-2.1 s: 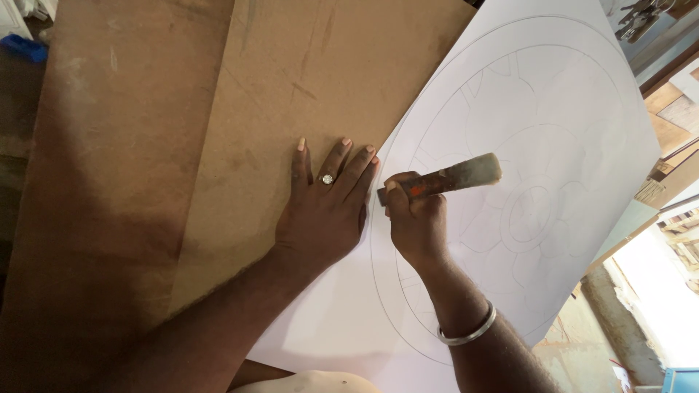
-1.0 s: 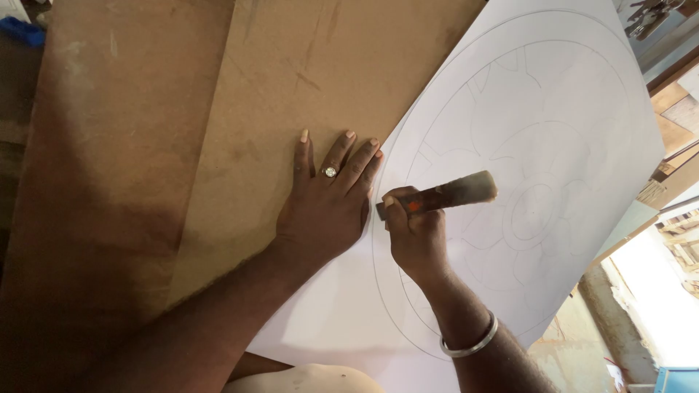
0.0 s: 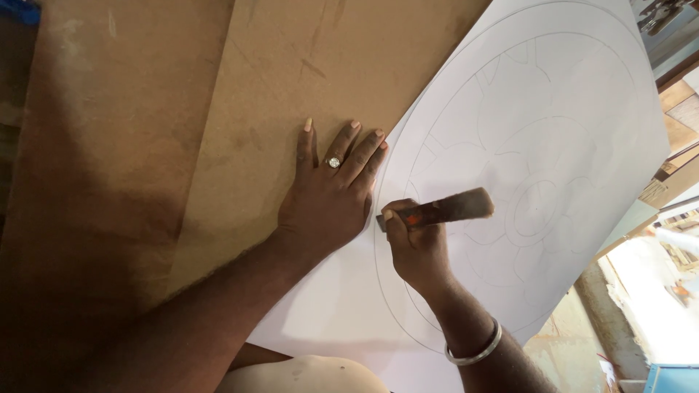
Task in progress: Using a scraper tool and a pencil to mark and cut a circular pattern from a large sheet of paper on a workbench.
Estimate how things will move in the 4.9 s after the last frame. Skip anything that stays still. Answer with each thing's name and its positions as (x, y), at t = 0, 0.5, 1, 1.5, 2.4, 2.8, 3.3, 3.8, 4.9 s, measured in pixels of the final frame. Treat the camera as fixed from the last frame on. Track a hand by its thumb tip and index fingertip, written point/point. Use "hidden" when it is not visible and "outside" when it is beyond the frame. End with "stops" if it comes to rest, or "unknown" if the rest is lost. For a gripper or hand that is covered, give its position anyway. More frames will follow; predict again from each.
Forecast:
flat metal scraper blade: (437, 212) (433, 225) (430, 235) (429, 242) (427, 259) (426, 267) (428, 274) (440, 281) (492, 165)
large white paper sheet with circular pattern: (516, 196) (516, 196) (516, 196) (516, 196) (516, 196) (516, 196) (516, 196) (516, 196) (553, 184)
left hand: (367, 183)/(376, 145) (367, 181)/(375, 146) (368, 183)/(376, 146) (368, 182)/(373, 146) (368, 184)/(372, 145) (367, 184)/(372, 144) (364, 185)/(368, 148) (369, 197)/(352, 157) (405, 111)/(409, 103)
right hand: (389, 214)/(384, 216) (387, 228)/(382, 227) (386, 236)/(382, 238) (385, 245)/(382, 245) (385, 261)/(381, 259) (385, 267)/(381, 268) (386, 271)/(383, 273) (394, 265)/(388, 262) (452, 129)/(451, 118)

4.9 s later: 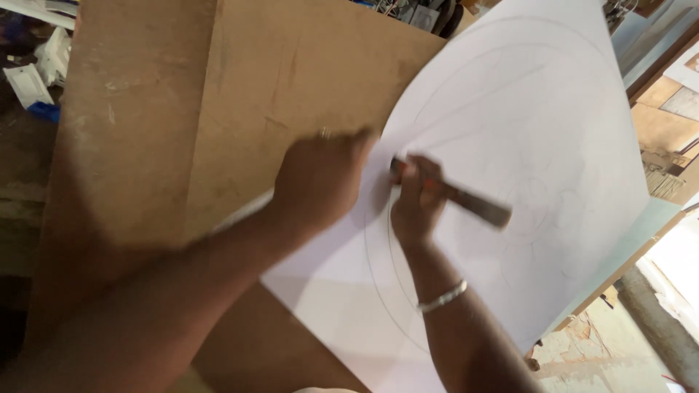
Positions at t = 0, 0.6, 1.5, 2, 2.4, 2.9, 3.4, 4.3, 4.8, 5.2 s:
flat metal scraper blade: (451, 193) (455, 129) (429, 142) (426, 133) (423, 132) (422, 134) (420, 137) (414, 148) (413, 158) (412, 163)
large white paper sheet with circular pattern: (502, 202) (484, 186) (477, 190) stops
left hand: (356, 157)/(359, 151) (326, 148)/(303, 112) (326, 151)/(302, 115) (326, 150)/(303, 115) (324, 151)/(303, 115) (327, 149)/(302, 115) (323, 148)/(301, 113) stops
right hand: (410, 168)/(409, 160) (412, 114)/(405, 116) (384, 147)/(376, 152) (384, 148)/(375, 153) (382, 150)/(373, 154) (381, 151)/(373, 157) (381, 156)/(373, 162) (378, 167)/(370, 174) (375, 176)/(368, 180) (374, 182)/(367, 186)

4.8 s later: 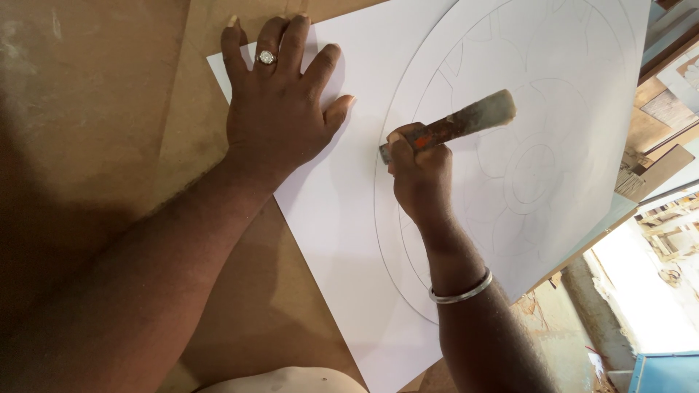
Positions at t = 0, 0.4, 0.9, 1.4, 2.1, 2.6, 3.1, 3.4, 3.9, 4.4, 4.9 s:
flat metal scraper blade: (448, 128) (445, 133) (444, 141) (440, 153) (437, 170) (433, 180) (430, 187) (428, 189) (425, 190) (424, 197) (425, 211)
left hand: (342, 102)/(320, 54) (341, 101)/(320, 54) (339, 101)/(318, 56) (340, 102)/(318, 55) (341, 103)/(318, 57) (339, 103)/(317, 57) (336, 101)/(315, 56) (337, 101)/(314, 55) (367, 156)/(380, 117) (364, 154)/(376, 115) (365, 151)/(375, 112)
right hand: (400, 144)/(389, 147) (398, 151)/(388, 154) (395, 158)/(386, 162) (393, 167)/(385, 177) (390, 182)/(381, 188) (390, 193)/(381, 200) (386, 199)/(380, 208) (385, 204)/(379, 210) (381, 205)/(376, 210) (380, 213)/(376, 218) (378, 222)/(378, 228)

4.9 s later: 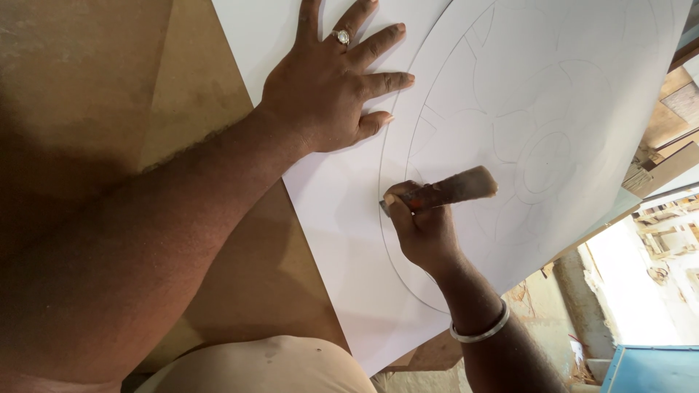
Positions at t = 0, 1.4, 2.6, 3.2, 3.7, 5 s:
flat metal scraper blade: (440, 193) (436, 220) (435, 235) (435, 239) (434, 243) (457, 261)
left hand: (387, 122)/(403, 80) (384, 116)/(401, 72) (381, 118)/(398, 71) (377, 111)/(392, 64) (376, 106)/(389, 58) (337, 130)/(354, 84)
right hand: (389, 199)/(389, 205) (390, 224)/(389, 230) (391, 238)/(391, 242) (391, 241)/(389, 243) (391, 246)/(389, 245) (415, 241)/(411, 234)

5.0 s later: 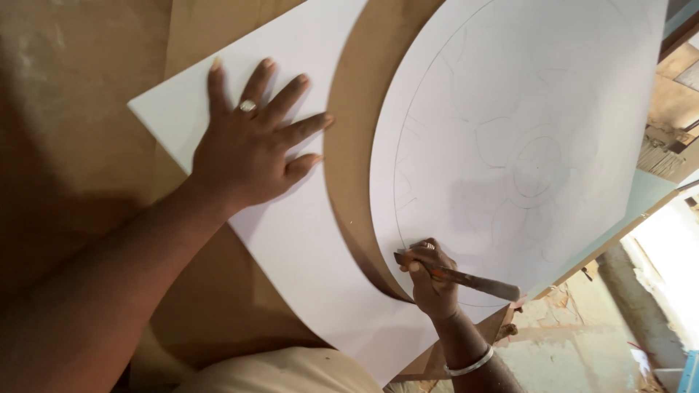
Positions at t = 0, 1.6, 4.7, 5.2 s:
flat metal scraper blade: (457, 277) (446, 281) (434, 276) (441, 290)
curved white paper offcut: (278, 218) (117, 190) hidden hidden
left hand: (316, 164)/(325, 121) (147, 279)/(136, 273) unknown
right hand: (412, 261)/(408, 254) (402, 263)/(399, 255) (403, 246)/(404, 230) (410, 257)/(407, 246)

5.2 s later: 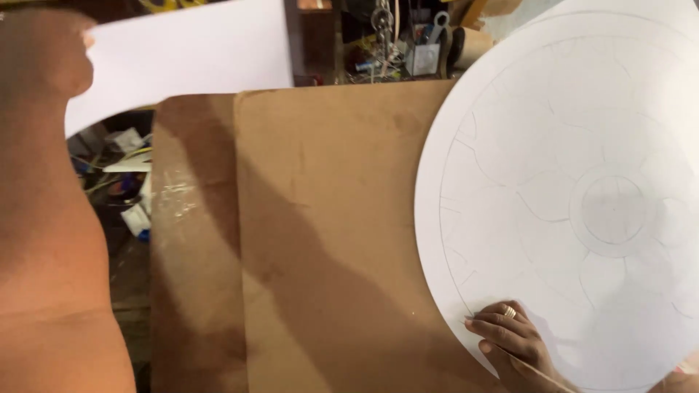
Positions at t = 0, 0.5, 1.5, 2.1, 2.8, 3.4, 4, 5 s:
flat metal scraper blade: (526, 365) (507, 383) hidden (522, 365) (550, 294) (494, 260) (558, 324) (406, 190)
large white paper sheet with circular pattern: (595, 207) (595, 207) (507, 234) (539, 238) (522, 209) (527, 215) (483, 242) (493, 248)
curved white paper offcut: hidden (117, 199) (31, 289) stops
right hand: (478, 338)/(469, 328) (465, 347)/(454, 323) outside (485, 306)/(479, 281) (505, 246)/(497, 222) (470, 219)/(465, 196) (504, 265)/(485, 254) (367, 205)/(364, 209)

